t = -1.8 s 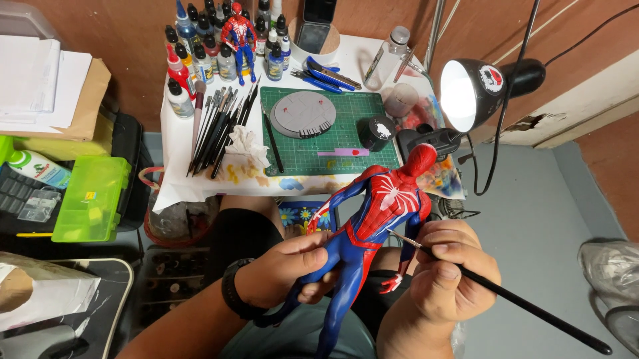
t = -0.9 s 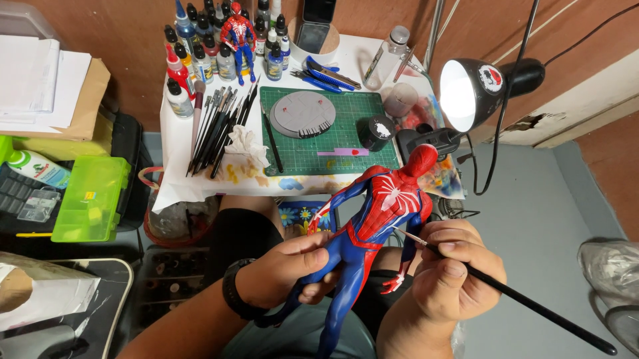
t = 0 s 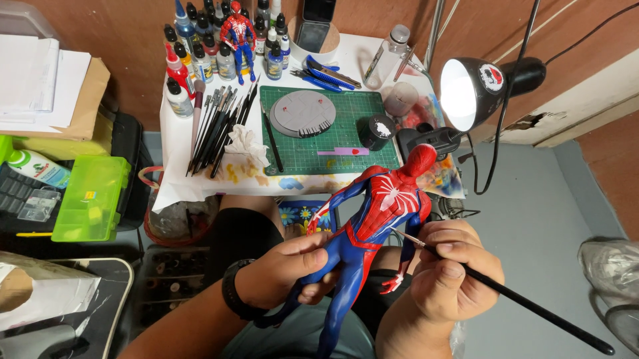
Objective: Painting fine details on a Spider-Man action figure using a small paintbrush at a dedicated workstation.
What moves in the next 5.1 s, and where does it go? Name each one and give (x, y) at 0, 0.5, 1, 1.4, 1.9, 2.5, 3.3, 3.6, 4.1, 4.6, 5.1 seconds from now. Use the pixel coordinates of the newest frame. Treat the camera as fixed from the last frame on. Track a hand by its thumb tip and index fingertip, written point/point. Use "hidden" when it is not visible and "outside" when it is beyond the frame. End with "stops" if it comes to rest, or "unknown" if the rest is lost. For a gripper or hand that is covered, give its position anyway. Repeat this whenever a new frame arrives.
large Spider-Man action figure: (361, 239) (362, 239) (321, 204) (315, 185) (288, 136) (295, 56) (329, 105) (344, 171) (356, 186) (354, 182) (342, 172)
long black fine-tipped paintbrush: (501, 290) (505, 281) (476, 262) (415, 261) (404, 249) (401, 246) (400, 244) (403, 245) stops
left hand: (326, 254)/(336, 260) (325, 253)/(343, 254) (304, 226)/(317, 209) (301, 213)/(307, 200) (278, 167)/(289, 152) (283, 81)/(287, 61) (316, 134)/(328, 125) (331, 196)/(345, 169) (338, 209)/(349, 193) (337, 208)/(350, 191) (330, 198)/(338, 184)
right hand: (451, 264)/(443, 251) (463, 258)/(452, 247) (461, 247)/(454, 240) (406, 247)/(405, 243) (397, 241)/(395, 236) (395, 240)/(392, 236) (396, 237)/(392, 234) (396, 237)/(393, 233) (398, 238)/(394, 234) stops

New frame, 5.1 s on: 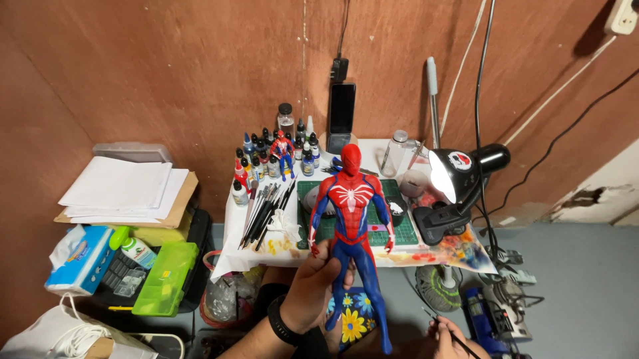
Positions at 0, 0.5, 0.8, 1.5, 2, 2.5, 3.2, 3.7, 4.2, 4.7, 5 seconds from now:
large Spider-Man action figure: (350, 239) (340, 256) (332, 255) (332, 256) (331, 259) (345, 268) (348, 275) (349, 280) stops
long black fine-tipped paintbrush: (452, 336) (456, 254) (434, 218) (433, 215) (438, 225) (436, 306) (403, 314) (395, 310) stops
left hand: (341, 261)/(348, 249) (330, 274)/(335, 264) (321, 272)/(328, 266) (321, 273)/(327, 265) (321, 275)/(326, 269) (331, 284)/(339, 274) (336, 289)/(347, 274) (336, 295)/(350, 277) (339, 298)/(350, 285) stops
right hand: (443, 323)/(441, 317) (439, 242)/(438, 240) (422, 211)/(421, 212) (421, 207)/(418, 211) (426, 216)/(424, 214) (408, 287)/(415, 280) (380, 289)/(386, 283) (375, 287)/(381, 280) stops

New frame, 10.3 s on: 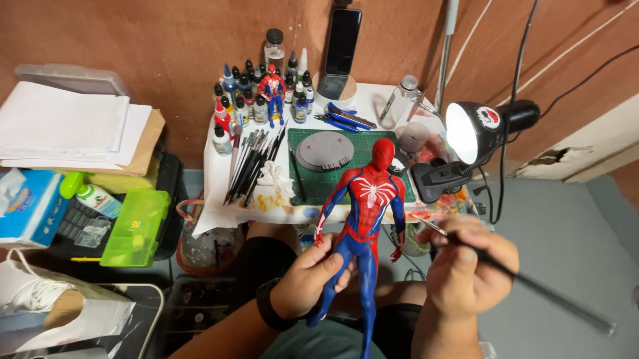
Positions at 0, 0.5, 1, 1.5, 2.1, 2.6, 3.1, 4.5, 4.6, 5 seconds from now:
large Spider-Man action figure: (358, 239) (372, 251) (373, 256) stops
long black fine-tipped paintbrush: (511, 274) (525, 206) (522, 219) stops
left hand: (342, 255)/(349, 256) (346, 266)/(349, 272) (347, 274)/(357, 274) (349, 276)/(348, 281) (349, 276)/(349, 281) (350, 276)/(349, 282) (350, 276)/(349, 279) (349, 276)/(353, 280) stops
right hand: (469, 250)/(465, 240) (484, 206)/(471, 207) (470, 222)/(464, 219) (461, 224)/(457, 221) (454, 224)/(451, 222) (452, 224)/(450, 224) (460, 222)/(456, 220) (456, 225)/(451, 224) (455, 225)/(451, 223) (458, 221)/(454, 219)

